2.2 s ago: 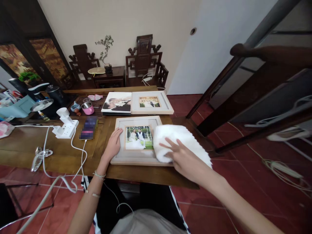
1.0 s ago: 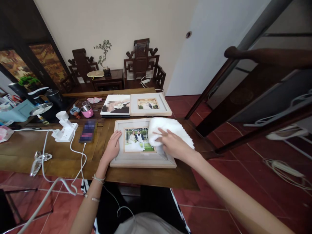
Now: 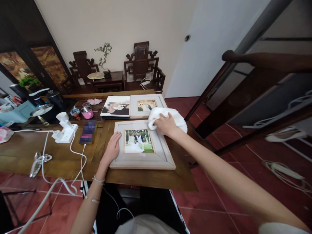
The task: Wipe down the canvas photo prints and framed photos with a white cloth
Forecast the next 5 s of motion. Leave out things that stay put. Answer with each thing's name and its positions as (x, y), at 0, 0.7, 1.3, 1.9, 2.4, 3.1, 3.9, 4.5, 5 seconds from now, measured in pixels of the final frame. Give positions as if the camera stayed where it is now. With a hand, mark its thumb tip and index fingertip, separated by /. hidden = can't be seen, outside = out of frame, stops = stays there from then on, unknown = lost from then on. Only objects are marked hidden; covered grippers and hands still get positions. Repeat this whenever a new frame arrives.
white cloth: (167, 120) (171, 131) (185, 152) (154, 126) (144, 140) (139, 148) (144, 150) (140, 124) (149, 145)
left hand: (118, 140)/(123, 134) (118, 141)/(124, 134) (118, 141)/(124, 134) (119, 141)/(124, 134) (120, 140)/(124, 134) (121, 138)/(120, 129) (119, 141)/(122, 133) (119, 141)/(124, 134) (119, 142)/(124, 134)
right hand: (159, 125)/(154, 124) (167, 141)/(158, 143) (181, 172)/(169, 172) (147, 137)/(141, 134) (142, 155)/(131, 152) (137, 166)/(129, 167) (143, 166)/(130, 166) (138, 135)/(128, 135) (156, 155)/(139, 157)

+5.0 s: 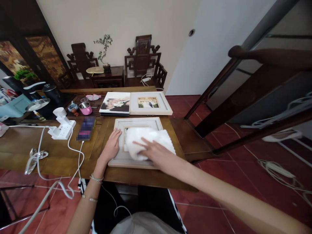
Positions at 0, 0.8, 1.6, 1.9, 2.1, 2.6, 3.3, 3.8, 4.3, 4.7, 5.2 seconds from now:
white cloth: (149, 143) (156, 156) (153, 121) (170, 130) (182, 154) (138, 154) (140, 157) (168, 147) (162, 131) (167, 146) (130, 120)
right hand: (156, 154)/(138, 156) (154, 176)/(138, 171) (148, 130)/(140, 130) (169, 142)/(158, 143) (183, 172)/(165, 172) (127, 170)/(121, 167) (129, 171)/(124, 172) (176, 169)/(159, 164) (167, 146)/(152, 142) (176, 165)/(156, 158) (128, 131)/(119, 129)

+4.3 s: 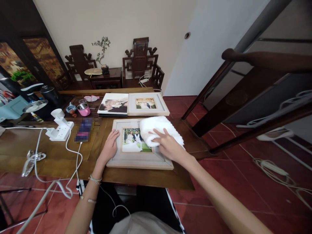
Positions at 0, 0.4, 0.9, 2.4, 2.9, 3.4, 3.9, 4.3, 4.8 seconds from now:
white cloth: (159, 131) (164, 146) (128, 120) (160, 135) (151, 132) (148, 150) (141, 124) (136, 147) (154, 126)
left hand: (115, 139)/(121, 134) (116, 140)/(121, 133) (115, 140)/(122, 134) (116, 140)/(122, 133) (116, 140)/(122, 133) (116, 140)/(122, 133) (118, 138)/(120, 131) (115, 135)/(117, 128) (118, 139)/(121, 133)
right hand: (164, 146)/(150, 143) (173, 164)/(154, 158) (126, 131)/(118, 130) (151, 149)/(146, 147) (146, 145)/(136, 140) (144, 166)/(131, 164) (136, 138)/(126, 134) (134, 163)/(122, 163) (151, 138)/(142, 133)

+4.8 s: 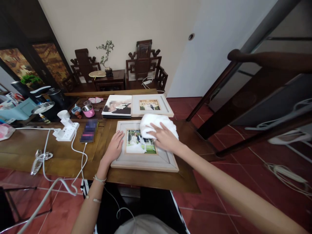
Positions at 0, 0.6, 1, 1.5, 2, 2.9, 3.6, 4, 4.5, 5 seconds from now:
white cloth: (158, 127) (145, 163) (147, 124) (147, 168) (156, 126) (159, 116) (165, 160) (159, 123) (146, 160) (138, 134)
left hand: (122, 140)/(125, 134) (122, 140)/(126, 134) (121, 140)/(126, 134) (121, 141)/(126, 134) (121, 140)/(126, 134) (121, 141)/(126, 134) (121, 140)/(126, 134) (121, 141)/(126, 134) (121, 140)/(126, 134) (121, 137)/(119, 129)
right hand: (155, 139)/(145, 134) (148, 185)/(131, 180) (141, 136)/(133, 131) (147, 191)/(131, 192) (154, 135)/(141, 130) (174, 130)/(154, 128) (168, 182)/(149, 176) (156, 133)/(146, 127) (147, 182)/(130, 177) (135, 147)/(124, 144)

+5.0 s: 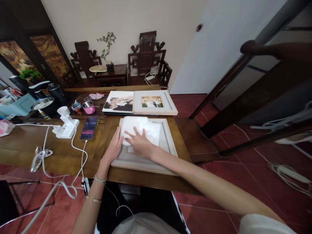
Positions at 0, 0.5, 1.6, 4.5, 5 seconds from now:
white cloth: (140, 133) (175, 161) (176, 158) stops
framed wedding photo with green garden: (143, 142) (142, 141) (139, 97) (155, 102) (154, 100)
left hand: (122, 136)/(120, 126) (123, 138)/(117, 129) (112, 103)/(114, 104) unknown
right hand: (137, 146)/(125, 142) (194, 186)/(176, 188) (208, 129)/(191, 127) (174, 110)/(174, 108) (184, 129)/(187, 131)

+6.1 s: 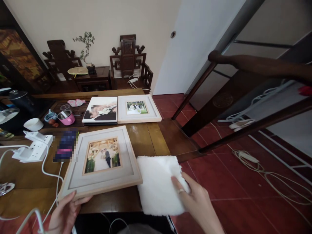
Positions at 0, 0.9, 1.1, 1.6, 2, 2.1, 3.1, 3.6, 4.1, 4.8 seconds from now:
white cloth: (161, 185) (164, 184) (164, 184) (165, 185) (162, 184) (163, 184) (153, 161) (156, 159) (156, 155) (189, 160)
framed wedding photo with golden arch: (103, 157) (103, 156) (103, 157) (103, 156) (103, 157) (104, 156) (119, 157) (124, 155) (124, 156) (126, 156)
left hand: (81, 196)/(77, 194) (80, 194)/(76, 194) (80, 193)/(74, 196) (79, 193)/(76, 193) (80, 195)/(76, 193) (81, 195)/(77, 194) (101, 190)/(101, 189) (107, 189)/(100, 173) (106, 190)/(101, 174) (103, 175)/(95, 188)
right hand: (173, 177)/(175, 180) (174, 170)/(179, 163) (176, 182)/(185, 185) (190, 192)/(194, 196) (172, 169)/(176, 171) (174, 170)/(178, 172) (164, 146)/(164, 142) (173, 174)/(175, 164) (145, 173)/(145, 178) (198, 156)/(204, 149)

